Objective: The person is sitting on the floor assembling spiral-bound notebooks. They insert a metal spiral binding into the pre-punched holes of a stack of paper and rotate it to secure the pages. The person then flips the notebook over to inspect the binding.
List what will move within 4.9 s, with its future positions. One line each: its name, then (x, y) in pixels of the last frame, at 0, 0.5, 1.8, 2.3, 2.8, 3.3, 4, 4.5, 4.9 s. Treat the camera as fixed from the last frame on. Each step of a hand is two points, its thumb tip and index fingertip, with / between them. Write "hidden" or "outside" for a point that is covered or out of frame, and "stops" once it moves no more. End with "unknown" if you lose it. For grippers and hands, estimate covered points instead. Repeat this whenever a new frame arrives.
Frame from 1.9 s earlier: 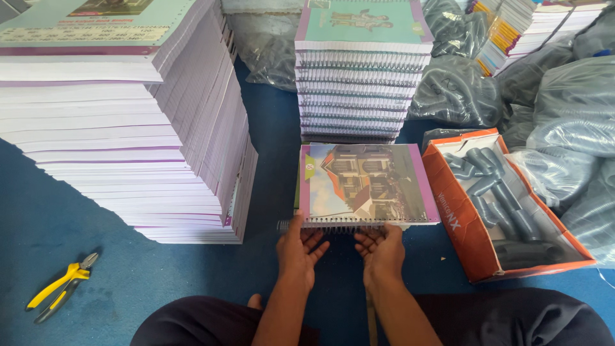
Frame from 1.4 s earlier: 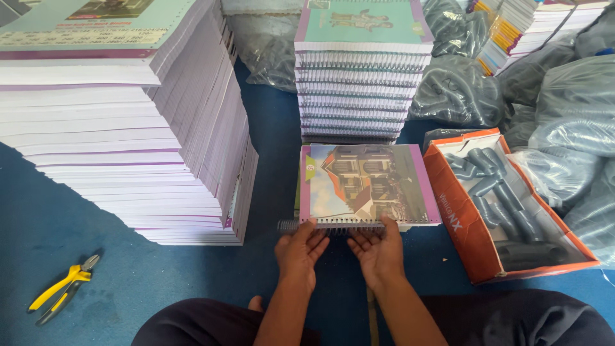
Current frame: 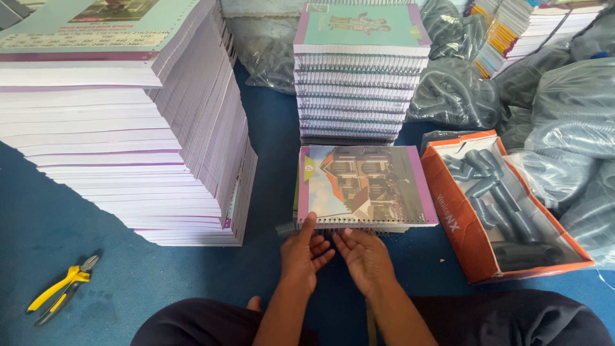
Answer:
left hand: (314, 215)/(319, 232) (312, 218)/(314, 228) (300, 217)/(302, 219) (298, 220)/(293, 221) (303, 217)/(299, 224) (317, 220)/(315, 224) (319, 218)/(320, 227) (305, 220)/(307, 223) (288, 212)/(307, 224)
right hand: (349, 228)/(351, 219) (354, 219)/(350, 220) (389, 214)/(375, 227) (388, 216)/(375, 225) (379, 216)/(365, 217) (368, 213)/(356, 226) (359, 219)/(353, 220) (360, 216)/(354, 229) (391, 227)/(383, 224)

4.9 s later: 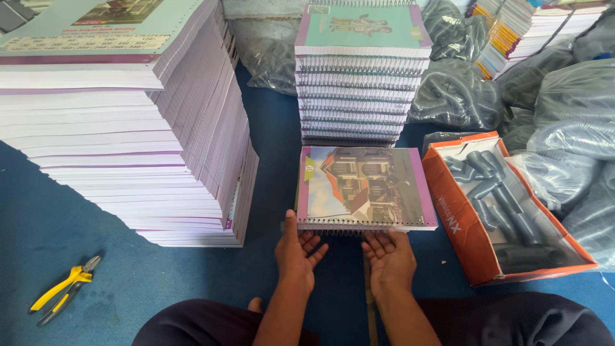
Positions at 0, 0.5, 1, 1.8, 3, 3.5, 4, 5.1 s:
left hand: (290, 214)/(308, 225) (303, 216)/(302, 219) (305, 217)/(305, 222) (313, 216)/(319, 228) (289, 214)/(308, 225) (301, 212)/(315, 230) (303, 212)/(318, 225) (324, 218)/(321, 220)
right hand: (393, 229)/(384, 226) (393, 219)/(385, 224) (394, 211)/(374, 223) (347, 227)/(351, 220) (373, 220)/(370, 222) (396, 227)/(391, 228) (397, 224)/(391, 227) (369, 218)/(366, 224)

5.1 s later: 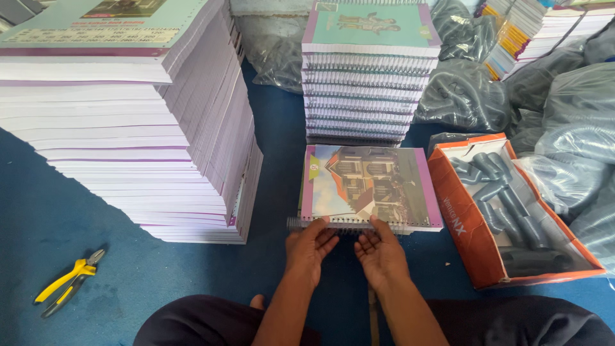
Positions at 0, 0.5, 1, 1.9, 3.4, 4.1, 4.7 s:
left hand: (327, 217)/(325, 220) (321, 211)/(325, 222) (325, 215)/(323, 229) (321, 220)/(323, 217) (312, 215)/(319, 220) (325, 217)/(322, 222) (319, 212)/(321, 224)
right hand: (373, 218)/(370, 224) (361, 228)/(365, 219) (356, 222)/(352, 220) (363, 220)/(358, 226) (389, 223)/(384, 225) (383, 220)/(379, 228) (407, 228)/(402, 234)

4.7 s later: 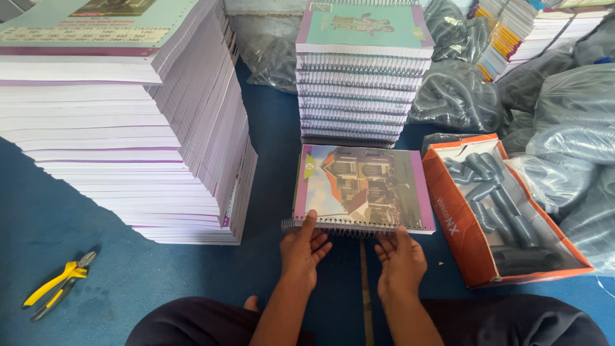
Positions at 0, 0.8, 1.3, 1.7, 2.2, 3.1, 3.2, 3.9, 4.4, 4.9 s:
left hand: (314, 213)/(315, 224) (303, 217)/(305, 219) (308, 220)/(303, 216) (303, 216)/(304, 216) (310, 217)/(311, 217) (297, 213)/(303, 225) (289, 212)/(305, 224) (309, 213)/(311, 220) (308, 224)/(308, 219) (303, 214)/(310, 219)
right hand: (401, 228)/(396, 233) (404, 221)/(385, 221) (403, 218)/(379, 229) (376, 218)/(369, 225) (360, 222)/(359, 224) (371, 222)/(367, 222) (371, 221)/(365, 224) (404, 219)/(390, 223) (404, 218)/(389, 225) (390, 223)/(382, 222)

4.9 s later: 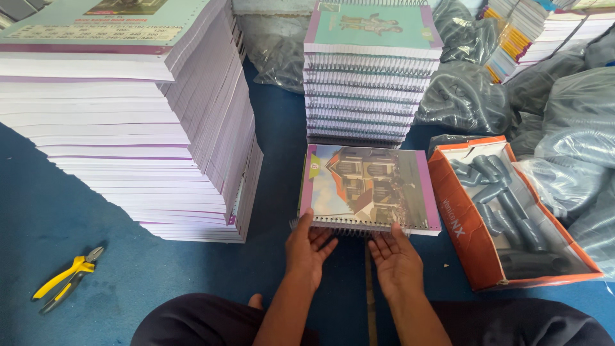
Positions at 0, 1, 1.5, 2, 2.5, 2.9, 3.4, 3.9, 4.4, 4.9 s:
left hand: (310, 214)/(316, 219) (307, 211)/(317, 222) (309, 212)/(316, 223) (318, 214)/(317, 223) (306, 219)/(307, 214) (310, 220)/(312, 216) (325, 223)/(316, 215) (323, 222)/(318, 218) (327, 225)/(318, 216) (304, 216)/(311, 216)
right hand: (397, 224)/(389, 224) (374, 224)/(374, 221) (374, 224)/(373, 223) (423, 227)/(400, 226) (416, 221)/(399, 228) (418, 217)/(397, 231) (394, 220)/(389, 231) (383, 219)/(376, 232) (378, 219)/(372, 232) (391, 218)/(381, 232)

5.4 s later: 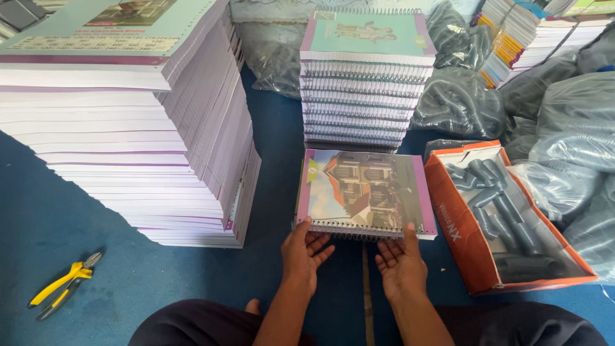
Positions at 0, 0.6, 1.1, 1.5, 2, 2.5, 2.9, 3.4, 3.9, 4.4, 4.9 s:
left hand: (308, 218)/(317, 223) (301, 226)/(302, 215) (302, 216)/(307, 223) (303, 225)/(302, 216) (310, 219)/(306, 219) (309, 219)/(310, 222) (323, 220)/(315, 230) (308, 222)/(285, 232) (310, 221)/(291, 229) (313, 222)/(300, 227) (316, 227)/(308, 219)
right hand: (410, 227)/(392, 235) (421, 223)/(401, 230) (421, 221)/(400, 232) (419, 219)/(394, 230) (406, 224)/(395, 233) (380, 226)/(377, 226) (375, 229)/(370, 227) (367, 229)/(365, 228) (373, 224)/(368, 229) (392, 223)/(383, 227) (408, 225)/(398, 229)

